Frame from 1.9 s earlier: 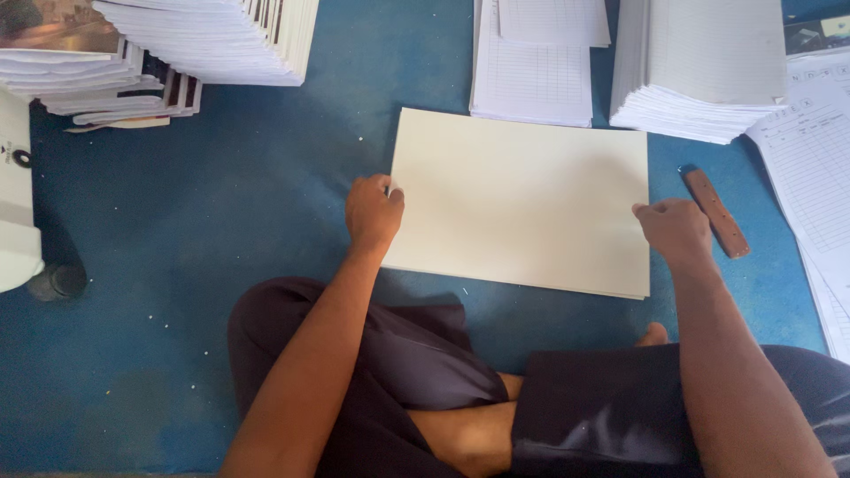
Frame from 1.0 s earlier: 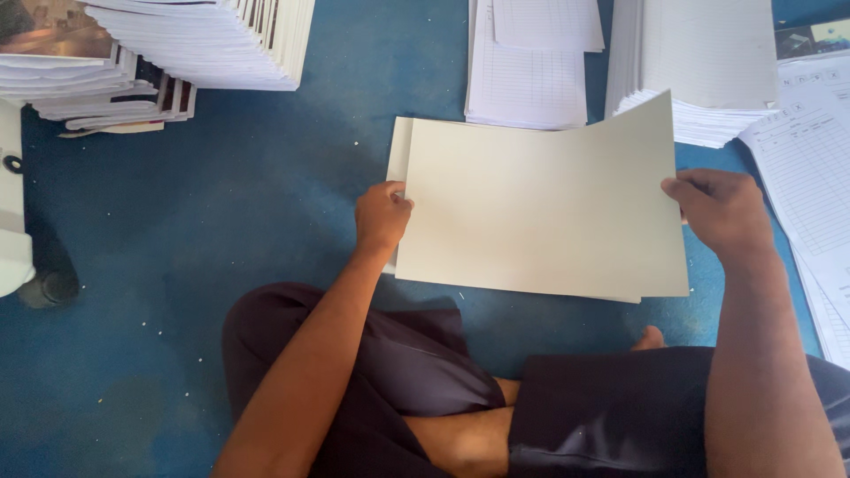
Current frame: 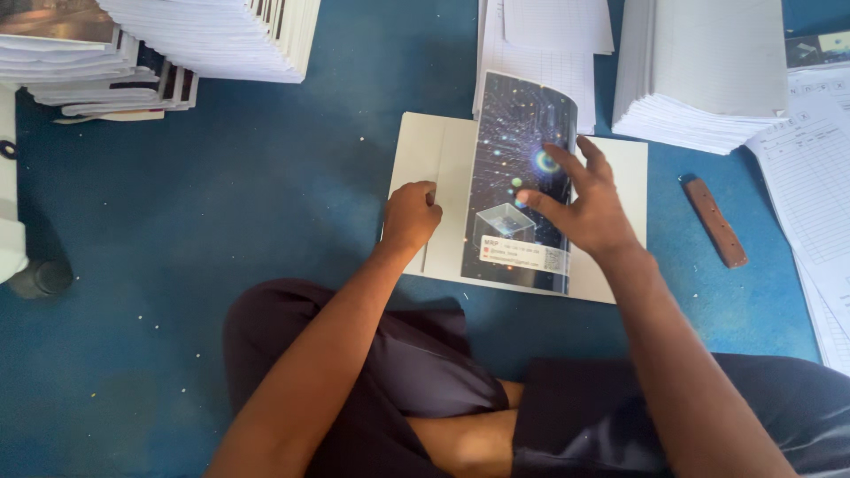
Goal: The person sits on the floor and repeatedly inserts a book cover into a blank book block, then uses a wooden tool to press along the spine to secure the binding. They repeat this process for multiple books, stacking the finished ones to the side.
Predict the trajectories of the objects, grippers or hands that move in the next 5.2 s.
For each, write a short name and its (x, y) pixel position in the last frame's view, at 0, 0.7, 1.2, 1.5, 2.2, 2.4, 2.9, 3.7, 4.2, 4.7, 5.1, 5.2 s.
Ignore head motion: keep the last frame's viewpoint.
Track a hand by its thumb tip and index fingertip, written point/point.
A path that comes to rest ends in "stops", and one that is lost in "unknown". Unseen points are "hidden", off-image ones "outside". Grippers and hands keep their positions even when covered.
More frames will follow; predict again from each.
printed book cover with robot face: (511, 190) (501, 200) (500, 202) (499, 201) (500, 204) stops
brown wooden creasing tool: (716, 222) (716, 222) (716, 222) (716, 222) (716, 222) (716, 222) (716, 222) (716, 221) (712, 231) (705, 215) (582, 201) (551, 215)
left hand: (431, 208)/(431, 205) (446, 204)/(435, 203) (447, 207)/(437, 197) (445, 206)/(428, 184) (441, 204)/(427, 182) (439, 204)/(444, 179) (474, 228)/(461, 203) (483, 246)/(492, 196) stops
right hand: (520, 199)/(548, 149) (483, 210)/(509, 165) (479, 209)/(506, 167) (479, 209)/(505, 168) (478, 211)/(504, 170) (479, 215)/(503, 172) (506, 185)/(517, 164) (717, 229)/(726, 212) (697, 238)/(722, 228) (719, 210)/(710, 200) (578, 212)/(572, 175) (557, 226)/(547, 191)

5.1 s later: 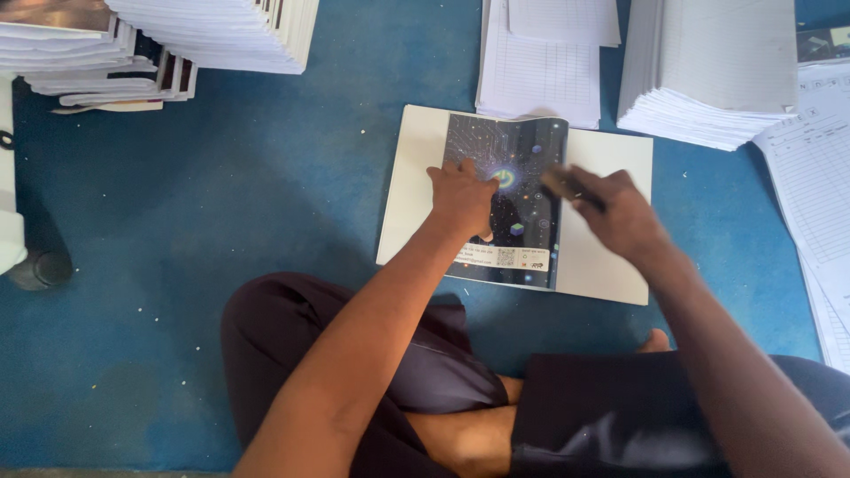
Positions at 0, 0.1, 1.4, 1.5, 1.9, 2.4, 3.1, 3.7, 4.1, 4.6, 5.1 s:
brown wooden creasing tool: (582, 194) (550, 207) (562, 151) (567, 141) (568, 135) (554, 217) (570, 289) (595, 302) (701, 238) (710, 242) (720, 241)
right hand: (578, 205)/(572, 168) (557, 220)/(546, 184) (571, 167)/(570, 135) (574, 156)/(576, 125) (578, 151)/(581, 123) (574, 226)/(554, 204) (574, 285)/(547, 267) (585, 293)/(564, 278) (677, 221)/(685, 204) (661, 210)/(676, 194) (562, 214)/(563, 214)

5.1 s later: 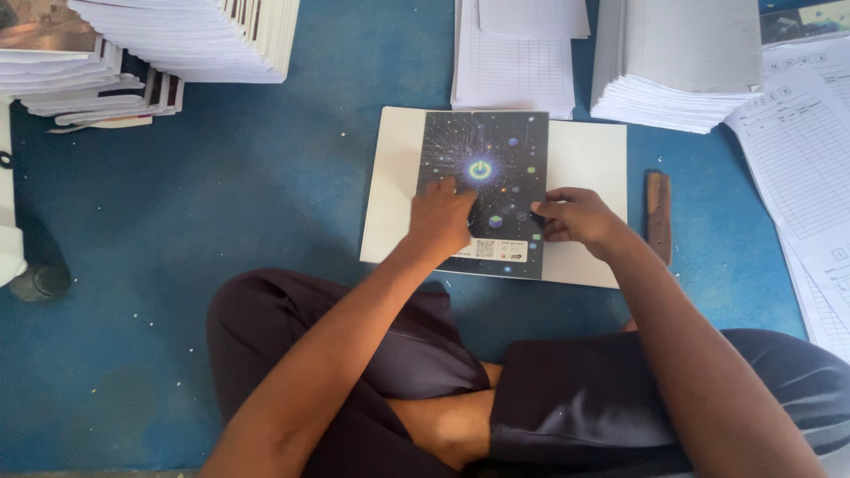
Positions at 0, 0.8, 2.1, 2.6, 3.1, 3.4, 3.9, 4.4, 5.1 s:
printed book cover with robot face: (482, 193) (437, 106) (300, 141) (290, 170) (282, 160) stops
printed book cover with robot face: (587, 163) (587, 163) (587, 163) (587, 163) (460, 199) (460, 200) (456, 201) (482, 198) (505, 199)
left hand: (465, 234)/(474, 195) (444, 172)/(437, 137) (241, 165)/(239, 158) (235, 191)/(230, 183) (240, 191)/(227, 176) (261, 168)/(255, 160) (359, 178)/(346, 166) (369, 185)/(369, 172) (411, 198)/(413, 169)
right hand: (534, 204)/(538, 205) (525, 193)/(517, 197) (593, 211)/(630, 201) (592, 212)/(625, 213) (591, 212)/(624, 212) (590, 211)/(631, 201) (613, 186)/(622, 177) (634, 174)/(640, 162) (638, 140)/(606, 136)

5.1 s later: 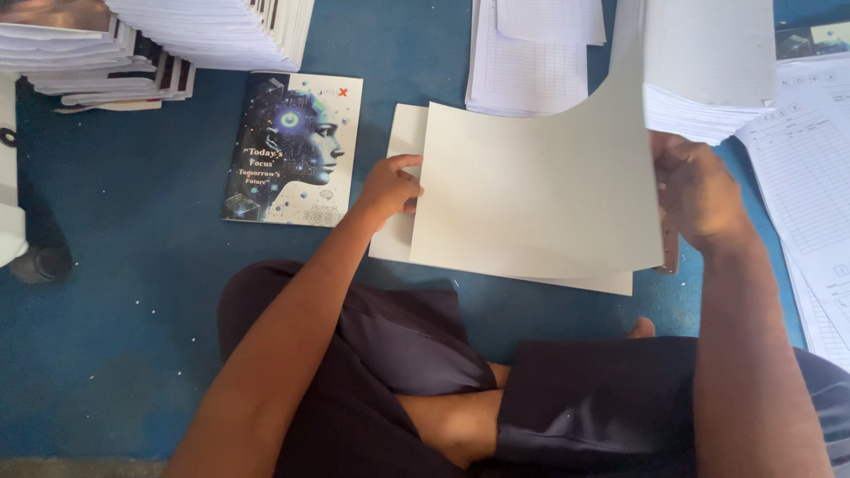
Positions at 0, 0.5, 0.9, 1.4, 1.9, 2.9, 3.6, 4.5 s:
printed book cover with robot face: (545, 190) (519, 190) (508, 184) (502, 192) stops
left hand: (420, 190)/(424, 161) (426, 197)/(428, 161) (429, 199)/(427, 182) (425, 195)/(427, 188) (439, 196)/(429, 191) (437, 201)/(430, 194) (427, 191)/(433, 169) (458, 229)/(451, 196)
right hand: (659, 140)/(624, 135) (572, 176)/(583, 139) (520, 191)/(544, 144) (491, 199)/(518, 157) (483, 200)/(511, 158) (469, 200)/(497, 160) (469, 203)/(494, 163) (475, 196)/(522, 156)

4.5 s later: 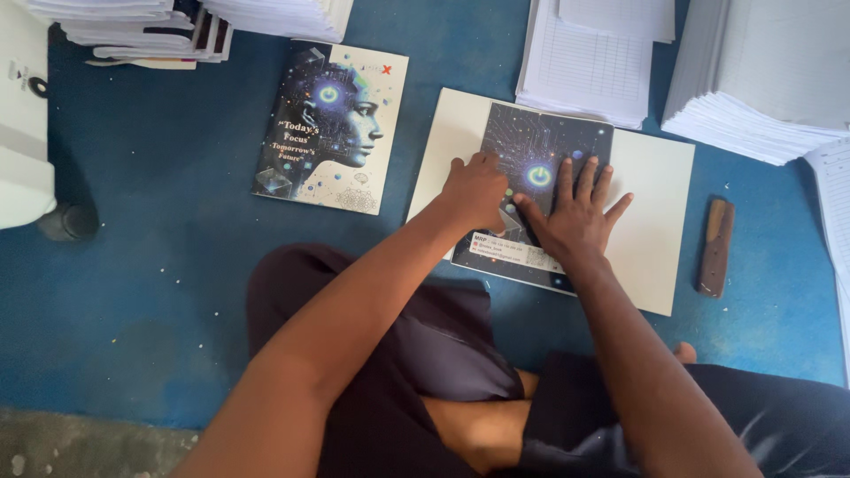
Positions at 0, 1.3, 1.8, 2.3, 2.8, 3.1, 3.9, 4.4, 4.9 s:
brown wooden creasing tool: (716, 247) (713, 248) (639, 197) (589, 208) (598, 165) (604, 148) (608, 150) (583, 224) (575, 271)
left hand: (495, 231)/(490, 196) (494, 231)/(517, 188) (495, 229)/(518, 186) (492, 226)/(508, 195) (490, 232)/(515, 188) stops
right hand: (516, 199)/(570, 161) (703, 249)/(727, 243) (641, 208)/(638, 178) (592, 223)/(587, 189) (602, 185)/(607, 149) (608, 168)/(614, 134) (609, 170)/(616, 136) (597, 235)/(580, 208) (590, 273)/(570, 255)

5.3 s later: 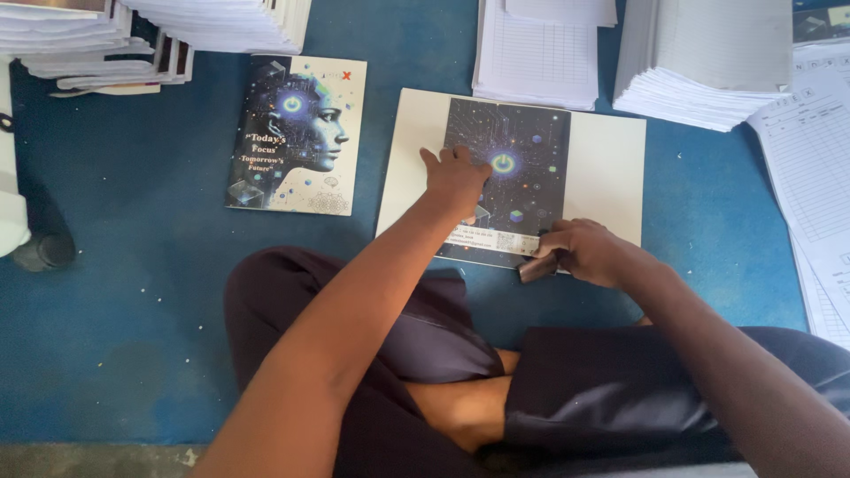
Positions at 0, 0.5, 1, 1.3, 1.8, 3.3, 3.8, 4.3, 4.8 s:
printed book cover with robot face: (503, 185) (501, 184) (503, 186) (503, 183) (503, 185) (408, 96) (327, 123) (304, 142) (294, 127)
brown wooden creasing tool: (545, 266) (568, 234) (668, 203) (684, 202) (686, 208) stops
left hand: (471, 216)/(484, 171) (467, 220)/(485, 171) (467, 222)/(489, 169) (468, 224)/(490, 166) (468, 227)/(480, 166) (382, 111)/(370, 88) (266, 127)/(257, 103) (227, 160)/(234, 139) (225, 144)/(224, 126)
right hand: (559, 268)/(540, 254) (586, 248)/(577, 231) (670, 200)/(679, 190) (693, 201)/(722, 178) (558, 200)/(575, 196) (551, 174)/(542, 186) (550, 194)/(554, 200) (566, 196)/(573, 195) (578, 199)/(587, 193)

